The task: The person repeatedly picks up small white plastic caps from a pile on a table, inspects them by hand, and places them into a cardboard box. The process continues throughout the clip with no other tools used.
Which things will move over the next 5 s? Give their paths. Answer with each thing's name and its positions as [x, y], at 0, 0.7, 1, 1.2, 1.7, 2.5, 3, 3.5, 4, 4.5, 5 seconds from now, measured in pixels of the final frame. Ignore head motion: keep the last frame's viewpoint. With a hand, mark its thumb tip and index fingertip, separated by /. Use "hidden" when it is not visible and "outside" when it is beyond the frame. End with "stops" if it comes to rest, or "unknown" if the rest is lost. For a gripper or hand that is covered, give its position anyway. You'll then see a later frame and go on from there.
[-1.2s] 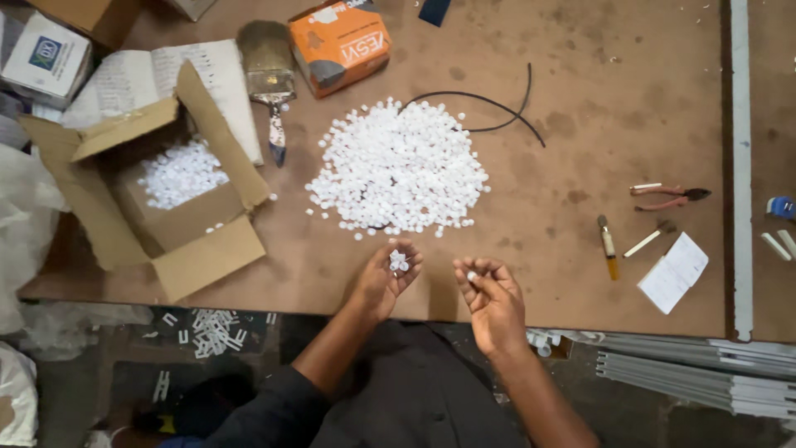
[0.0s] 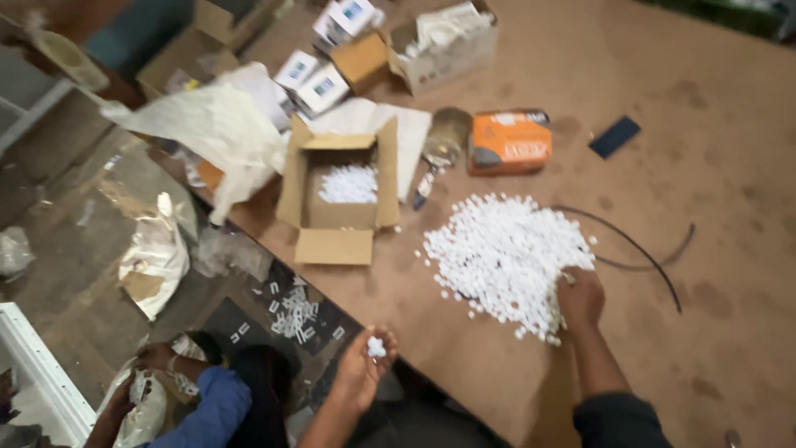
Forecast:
handful of white plastic caps: [376, 347] [429, 362] [473, 368] [491, 373] [435, 380] [481, 382] [465, 382] [463, 387] [422, 321] [368, 234] [322, 155]
few white plastic caps: hidden [592, 383] [593, 423] [608, 431] [520, 419] [522, 415] outside [530, 427] [488, 379] hidden hidden
left hand: [371, 324]/[386, 327] [429, 336]/[441, 344] [478, 338]/[490, 354] [497, 345]/[508, 359] [440, 352]/[451, 359] [477, 354]/[498, 367] [466, 355]/[481, 367] [466, 355]/[480, 370] [425, 296]/[436, 309] [379, 207]/[384, 216] [319, 127]/[328, 129]
right hand: [558, 267]/[560, 256] [608, 347]/[595, 350] [609, 385]/[593, 383] [618, 398]/[611, 400] [522, 381]/[515, 394] [510, 404]/[513, 389] outside/[574, 442] [510, 391]/[510, 378] [491, 376]/[498, 372] [416, 315]/[421, 309] [421, 285]/[422, 283]

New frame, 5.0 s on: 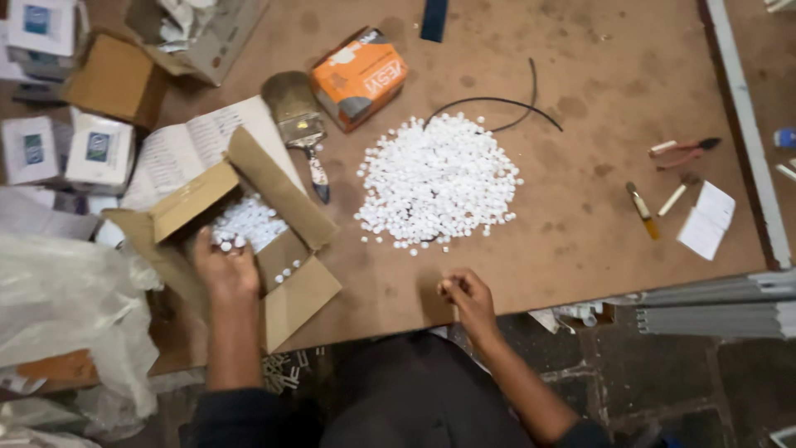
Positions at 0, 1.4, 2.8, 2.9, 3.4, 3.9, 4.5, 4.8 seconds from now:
few white plastic caps: hidden [538, 211] [488, 275] [486, 278] [433, 271] [428, 273] [437, 260] [505, 271]
left hand: [196, 213]/[206, 206] [397, 259]/[408, 256] [428, 249]/[444, 251] [427, 250]/[445, 253] [432, 258]/[450, 268] [425, 253]/[443, 257] [435, 243]/[449, 244] [495, 249]/[512, 257]
right hand: [443, 275]/[441, 273] [543, 184]/[535, 188] [495, 263]/[489, 257] [490, 259]/[478, 253] [442, 272]/[445, 272] [462, 268]/[458, 262] [515, 273]/[520, 264] [523, 287]/[527, 265]

